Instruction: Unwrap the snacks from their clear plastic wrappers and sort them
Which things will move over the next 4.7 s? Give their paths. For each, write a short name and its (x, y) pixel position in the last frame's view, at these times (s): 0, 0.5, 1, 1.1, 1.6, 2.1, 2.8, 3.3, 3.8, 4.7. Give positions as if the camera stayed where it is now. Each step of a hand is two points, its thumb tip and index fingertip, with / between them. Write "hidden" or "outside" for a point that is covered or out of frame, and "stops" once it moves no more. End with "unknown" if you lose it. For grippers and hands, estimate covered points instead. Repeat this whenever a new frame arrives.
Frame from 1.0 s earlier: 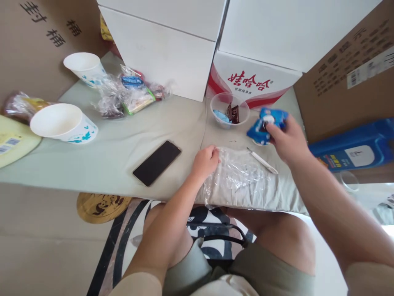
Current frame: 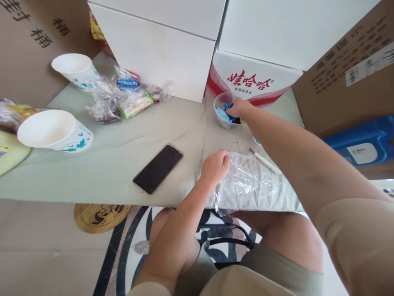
clear plastic wrapper: (243, 181) (243, 181) (234, 177) (232, 177) (243, 174) (247, 176) (253, 181) (254, 175) (241, 180) (253, 203)
left hand: (226, 156)/(230, 160) (227, 155)/(230, 159) (221, 150)/(223, 156) (217, 146)/(218, 149) (225, 181)/(224, 172) (240, 210)/(242, 191) (228, 202)/(228, 191) (221, 165)/(219, 173) (213, 167)/(213, 171) (233, 169)/(240, 160)
right hand: (224, 113)/(234, 104) (230, 103)/(234, 97) (256, 193)/(247, 189) (254, 203)/(244, 194) (253, 207)/(244, 198) (260, 203)/(253, 204) (279, 192)/(281, 181) (292, 182)/(286, 183) (273, 181)/(272, 172) (247, 190)/(242, 182)

